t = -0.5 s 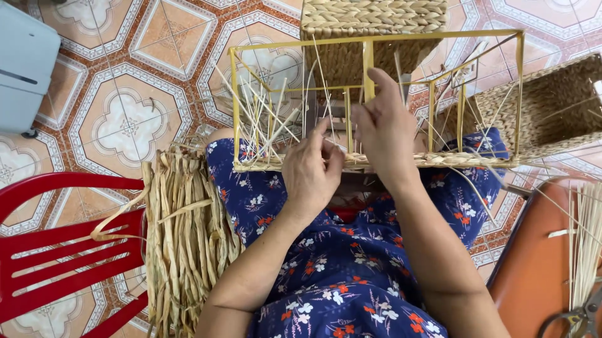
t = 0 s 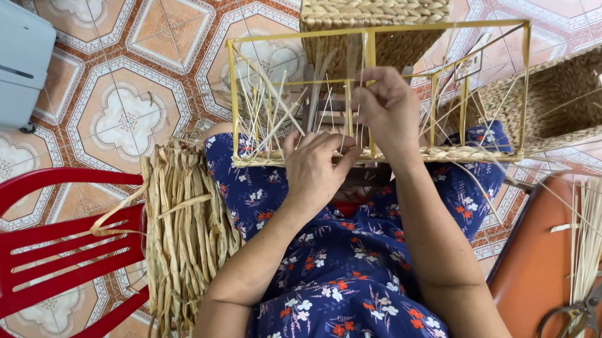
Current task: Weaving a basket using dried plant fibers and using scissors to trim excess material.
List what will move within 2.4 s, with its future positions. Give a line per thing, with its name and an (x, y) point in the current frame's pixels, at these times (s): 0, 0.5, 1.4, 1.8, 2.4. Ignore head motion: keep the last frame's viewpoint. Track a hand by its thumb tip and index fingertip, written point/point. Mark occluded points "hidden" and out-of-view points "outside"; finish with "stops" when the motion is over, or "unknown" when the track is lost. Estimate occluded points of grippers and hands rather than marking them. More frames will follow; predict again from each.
yellow wire basket frame with woven rim: (376, 96) (374, 92) (368, 96) (366, 96) (366, 108)
thin pale fiber strip: hidden hidden (407, 87) (395, 75) (406, 98)
left hand: (358, 152)/(348, 140) (354, 142)/(349, 142) (396, 154)/(389, 143) (381, 129)/(376, 122) (381, 132)/(382, 121)
right hand: (360, 91)/(363, 75) (417, 164)/(413, 154) (411, 140)/(418, 130) (386, 119)/(388, 108) (374, 153)/(380, 139)

